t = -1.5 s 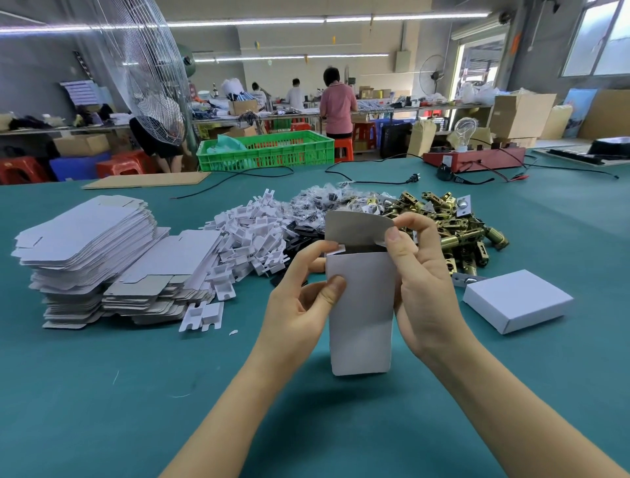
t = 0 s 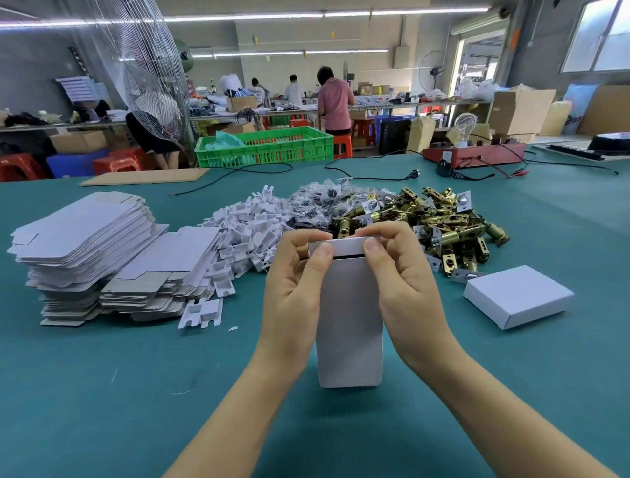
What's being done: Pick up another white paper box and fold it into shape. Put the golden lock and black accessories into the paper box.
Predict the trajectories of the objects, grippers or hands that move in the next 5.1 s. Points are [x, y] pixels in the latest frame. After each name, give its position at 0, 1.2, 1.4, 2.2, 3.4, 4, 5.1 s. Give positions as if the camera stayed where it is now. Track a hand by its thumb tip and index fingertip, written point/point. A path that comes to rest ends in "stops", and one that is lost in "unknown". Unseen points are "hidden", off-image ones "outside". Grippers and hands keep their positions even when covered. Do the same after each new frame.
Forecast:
white paper box: [349, 315] [350, 318] [349, 320] [356, 329] [330, 245] [349, 278] [334, 291]
left hand: [329, 245]/[338, 243] [333, 248]/[343, 247] [330, 249]/[346, 245] [330, 252]/[340, 245] [329, 242]/[326, 220] [358, 315]/[351, 268] [334, 300]/[317, 273]
right hand: [366, 241]/[352, 237] [361, 256]/[356, 249] [358, 256]/[357, 250] [356, 256]/[350, 242] [362, 241]/[360, 245] [360, 275]/[349, 272] [340, 297]/[335, 268]

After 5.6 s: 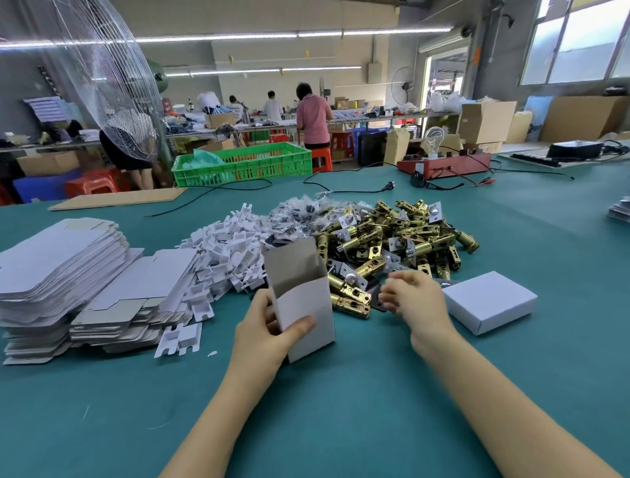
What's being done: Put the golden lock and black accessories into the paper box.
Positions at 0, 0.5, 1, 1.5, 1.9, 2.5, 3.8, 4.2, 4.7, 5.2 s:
white paper box: [304, 313] [306, 312] [310, 308] [321, 310] [325, 310] [324, 310] [323, 312] [304, 306] [331, 307] [281, 282]
golden lock latch: [371, 266] [365, 269] [376, 272] [401, 219] [366, 225] [328, 250] hidden hidden hidden hidden
left hand: [310, 319]/[294, 294] [325, 324]/[304, 288] [310, 313]/[313, 295] [323, 325]/[317, 305] [329, 325]/[324, 310] [329, 321]/[316, 316] [322, 324]/[319, 310] [308, 308]/[299, 319] [324, 337]/[325, 307] [301, 309]/[292, 288]
right hand: [389, 284]/[387, 277] [363, 250]/[390, 261] [378, 262]/[392, 262] [412, 222]/[409, 219] [378, 221]/[384, 201] [322, 243]/[333, 218] [337, 259]/[337, 259] [325, 251]/[332, 258] [353, 220]/[354, 232] [347, 241]/[343, 248]

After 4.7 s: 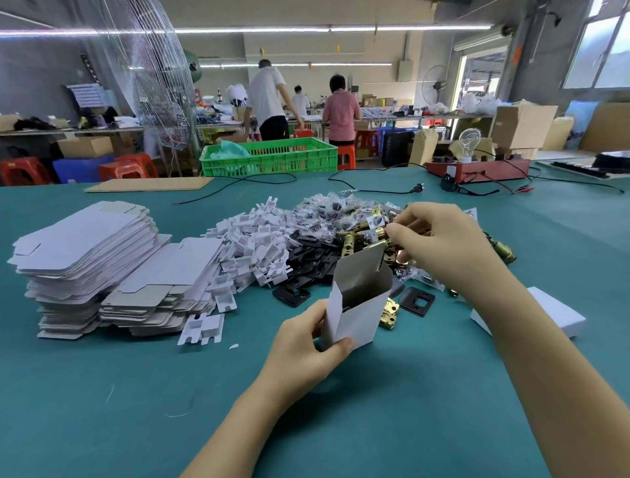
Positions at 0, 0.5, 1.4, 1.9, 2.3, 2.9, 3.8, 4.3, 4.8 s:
white paper box: [358, 310] [308, 281] [256, 281] [234, 285] [227, 286] [312, 294] [324, 300] [318, 308] [300, 300]
small white plastic insert: hidden hidden hidden hidden hidden [365, 242] [335, 256] hidden hidden
left hand: [350, 342]/[352, 310] [328, 310]/[318, 288] [273, 282]/[261, 271] [248, 284]/[234, 275] [239, 292]/[236, 281] [302, 315]/[310, 299] [319, 326]/[329, 295] [319, 327]/[325, 306] [307, 320]/[305, 305]
right hand: [390, 222]/[390, 235] [378, 243]/[374, 250] [322, 283]/[320, 259] [315, 279]/[320, 273] [279, 275]/[270, 260] [382, 242]/[370, 238] [339, 243]/[324, 235] [324, 267]/[311, 273] [355, 226]/[347, 220]

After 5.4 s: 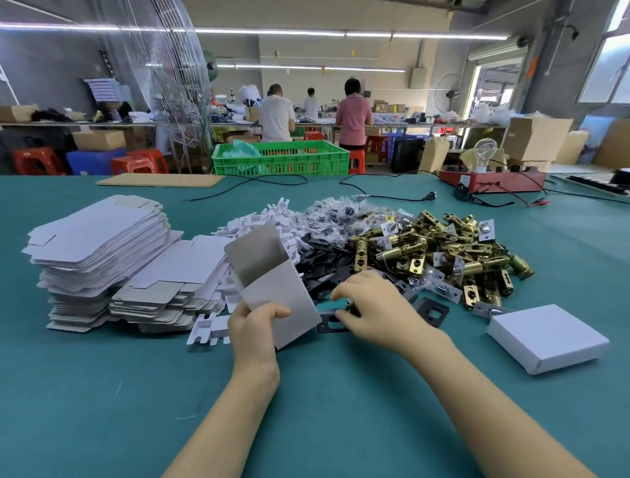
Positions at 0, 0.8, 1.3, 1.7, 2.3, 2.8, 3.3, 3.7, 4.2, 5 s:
white paper box: [280, 299] [271, 296] [289, 301] [335, 315] [351, 321] [346, 322] [313, 299] [350, 319] [348, 322] [351, 328]
black strike plate: [333, 321] [330, 317] [375, 267] [426, 233] hidden [356, 297] hidden hidden hidden hidden
left hand: [289, 307]/[281, 298] [278, 308]/[269, 299] [295, 317]/[290, 306] [335, 338]/[342, 305] [363, 330]/[359, 302] [361, 331]/[358, 299] [329, 311]/[320, 289] [355, 330]/[354, 302] [360, 336]/[357, 301] [361, 342]/[361, 308]
right hand: [335, 306]/[330, 293] [330, 306]/[333, 306] [385, 241]/[354, 257] [417, 223]/[412, 229] [357, 260]/[344, 260] [355, 266]/[342, 275] [395, 228]/[394, 238] [388, 248]/[390, 257] [353, 270]/[343, 272] [351, 292]/[337, 295]

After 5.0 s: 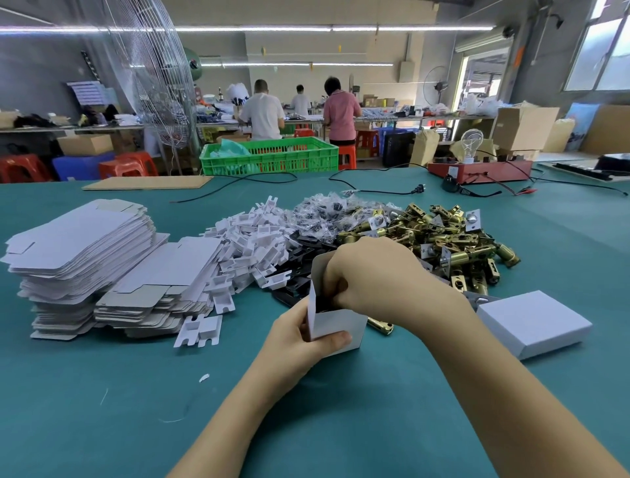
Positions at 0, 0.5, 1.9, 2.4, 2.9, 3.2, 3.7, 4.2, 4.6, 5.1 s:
white paper box: [337, 323] [335, 319] [291, 286] [296, 286] [296, 284] [296, 283] [299, 292] [327, 306] stops
small clear bag of screws: hidden hidden hidden hidden hidden hidden [364, 222] [354, 216] [332, 256] [332, 279]
left hand: [347, 337]/[346, 303] [351, 332]/[346, 299] [307, 313]/[296, 293] [306, 318]/[301, 296] [305, 316]/[298, 296] [306, 314]/[299, 296] [317, 320]/[310, 299] [344, 338]/[336, 308] stops
right hand: [335, 287]/[322, 290] [333, 273]/[317, 282] [377, 250]/[377, 260] [344, 223]/[343, 218] [340, 229]/[343, 226] [338, 230]/[343, 222] [372, 221]/[373, 213] [371, 212]/[365, 202] [344, 242]/[330, 238] [345, 251]/[326, 251]

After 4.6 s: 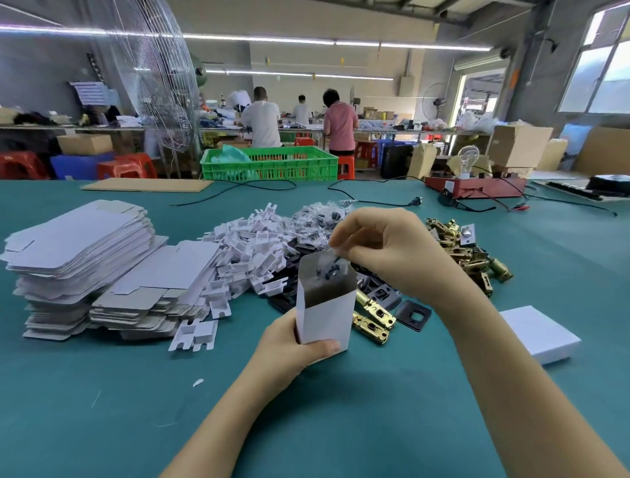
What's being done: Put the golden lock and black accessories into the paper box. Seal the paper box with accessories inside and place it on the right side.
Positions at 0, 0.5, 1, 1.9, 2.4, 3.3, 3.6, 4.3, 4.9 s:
white paper box: [327, 317] [326, 317] [327, 320] [337, 326] [341, 331] stops
small clear bag of screws: [331, 265] [330, 287] hidden hidden hidden hidden hidden hidden hidden
left hand: [341, 347]/[333, 316] [339, 346]/[333, 315] [338, 340]/[336, 314] [348, 329]/[332, 294] [326, 294]/[336, 284] [320, 299]/[329, 271] [321, 295]/[331, 279] [335, 311]/[340, 299] [325, 295]/[324, 282]
right hand: [342, 252]/[329, 248] [343, 260]/[325, 260] [350, 277]/[320, 289] [366, 283]/[334, 285] [377, 282]/[329, 286] [360, 286]/[353, 263] [363, 281]/[352, 283] [361, 300]/[351, 295] [356, 289]/[347, 286]

